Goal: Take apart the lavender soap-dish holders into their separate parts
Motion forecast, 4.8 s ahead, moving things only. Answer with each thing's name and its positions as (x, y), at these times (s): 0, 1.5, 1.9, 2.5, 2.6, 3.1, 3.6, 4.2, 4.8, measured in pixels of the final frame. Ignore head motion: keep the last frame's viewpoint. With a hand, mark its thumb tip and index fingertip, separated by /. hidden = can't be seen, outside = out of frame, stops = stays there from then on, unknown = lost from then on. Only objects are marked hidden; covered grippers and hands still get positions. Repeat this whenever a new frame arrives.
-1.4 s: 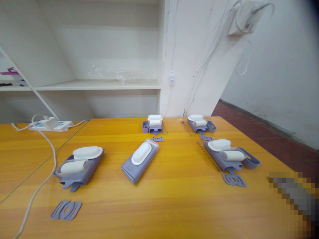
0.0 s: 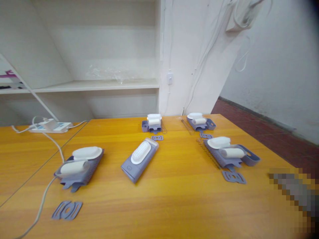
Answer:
lavender holder body: (138, 164) (138, 164) (139, 163) (150, 170) (155, 165) (148, 163) (154, 158) (144, 147) (148, 148)
white oval brush: (141, 152) (141, 152) (141, 153) (151, 163) (151, 162) (149, 156) (153, 152) (141, 140) (145, 143)
white roller in clear cap: (152, 143) (152, 143) (152, 143) (169, 163) (169, 162) hidden hidden (158, 142) (163, 146)
lavender end cap: (130, 172) (130, 172) (131, 174) (132, 168) (132, 167) (132, 163) hidden hidden hidden
metal coil spring: hidden (105, 153) (101, 173) stops

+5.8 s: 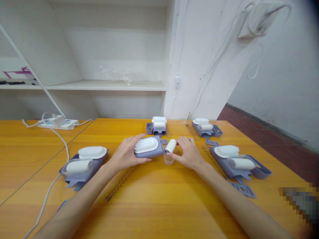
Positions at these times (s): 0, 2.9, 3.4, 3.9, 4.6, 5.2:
lavender holder body: (150, 149) (149, 143) (157, 144) (159, 141) stops
white oval brush: (147, 145) (145, 140) (154, 139) (156, 134) (154, 136) (152, 138)
white roller in clear cap: (170, 148) (168, 158) stops
left hand: (149, 158)/(146, 134) (149, 153)/(143, 132) (156, 158)/(156, 130) (165, 140)/(158, 130) (160, 136)/(161, 133) (159, 127)/(152, 131)
right hand: (168, 154)/(175, 148) (190, 179)/(192, 200) (158, 156)/(165, 131) (155, 147)/(165, 131) (154, 151)/(163, 133) (157, 150)/(164, 130)

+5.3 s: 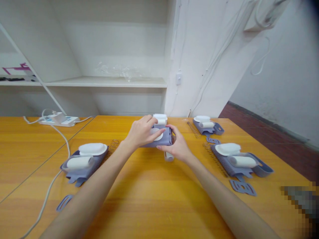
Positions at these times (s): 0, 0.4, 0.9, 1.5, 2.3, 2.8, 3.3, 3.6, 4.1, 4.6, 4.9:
lavender holder body: (160, 139) (161, 137) (162, 130) (161, 135) (161, 120) (159, 122) (155, 116) (155, 117) (154, 117) (149, 116) (148, 118)
white oval brush: (155, 135) (155, 126) (149, 155) (143, 151) stops
lavender end cap: hidden hidden (147, 130) (150, 146) (163, 137) (163, 139) (164, 136) (162, 138) (160, 140) (167, 135) (158, 142)
left hand: (163, 130)/(157, 127) (164, 131)/(158, 123) (157, 157)/(150, 154) (157, 130)/(160, 130) (164, 124)/(157, 120) (164, 117)/(153, 117) (162, 114)/(149, 114) (161, 113)/(149, 113) (160, 113)/(148, 110) (158, 114)/(140, 102) (153, 110)/(137, 100)
right hand: (159, 147)/(166, 127) (161, 145)/(167, 127) (165, 138)/(175, 123) (172, 131)/(175, 118) (161, 138)/(159, 135) (160, 140)/(160, 135) (160, 137)/(160, 135) (158, 138)/(159, 135) (158, 141)/(159, 136) (164, 137)/(167, 133) (156, 145)/(159, 136)

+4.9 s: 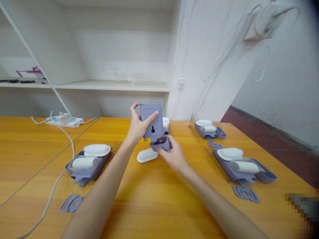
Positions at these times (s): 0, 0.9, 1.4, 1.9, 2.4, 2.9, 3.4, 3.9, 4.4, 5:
lavender holder body: (152, 121) (161, 132) (162, 137) (181, 137) (184, 140) (182, 145) (181, 147) stops
lavender end cap: (160, 144) (151, 164) stops
lavender slotted plate: hidden hidden (130, 111) (147, 118) (155, 125) (166, 137) (171, 135) (180, 135) hidden hidden
metal coil spring: hidden hidden hidden (137, 141) (141, 141) (140, 143) (139, 144) (138, 146) (150, 141) (153, 144)
left hand: (157, 114)/(141, 103) (158, 116)/(154, 115) (127, 109)/(132, 112) (143, 112)/(146, 119) (161, 128)/(156, 126) (168, 144)/(163, 137) (171, 136)/(168, 141) (160, 138)/(156, 135) (148, 143)/(152, 137) (142, 157)/(149, 147)
right hand: (158, 148)/(161, 139) (160, 139)/(162, 134) (166, 140)/(166, 135) (182, 134)/(187, 134) (185, 137)/(188, 143) (181, 136)/(185, 142) (171, 135)/(168, 133) (175, 136)/(176, 131) (181, 137)/(182, 137) (176, 140)/(180, 142)

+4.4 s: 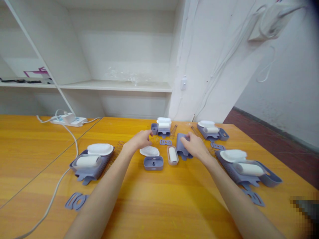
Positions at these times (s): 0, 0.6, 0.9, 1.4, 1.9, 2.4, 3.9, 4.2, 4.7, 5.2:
white oval brush: (150, 151) (150, 151) (150, 151) (152, 152) (155, 150) (165, 145) (157, 153) (163, 136) (186, 128) (183, 134)
white roller in clear cap: (172, 155) (172, 155) (171, 153) (175, 147) (184, 145) stops
metal coil spring: (152, 141) (155, 144) (153, 140) hidden hidden hidden (149, 141) (150, 145) (141, 150) (141, 150)
left hand: (151, 144)/(154, 137) (144, 157)/(151, 147) (144, 158)/(150, 141) (146, 158)/(152, 145) (151, 151)/(154, 146) (162, 147)/(164, 144) (147, 145)/(143, 144) (148, 142)/(145, 142) (166, 137)/(165, 135) (190, 149)/(177, 132)
right hand: (183, 138)/(184, 138) (178, 141)/(182, 143) (169, 154)/(172, 147) (179, 150)/(174, 140) (192, 146)/(181, 135) (165, 151)/(161, 137) (167, 155)/(165, 151) (172, 141)/(170, 136) (194, 129)/(192, 125) (197, 138)/(191, 133)

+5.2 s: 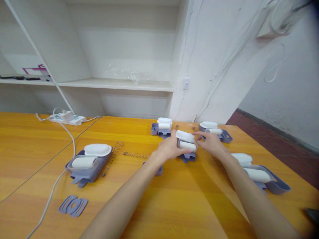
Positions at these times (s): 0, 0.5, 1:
left hand: (192, 152)/(178, 133) (199, 161)/(180, 134) (197, 158)/(181, 134)
right hand: (199, 140)/(193, 134) (188, 135)/(188, 135) (192, 135)/(191, 135)

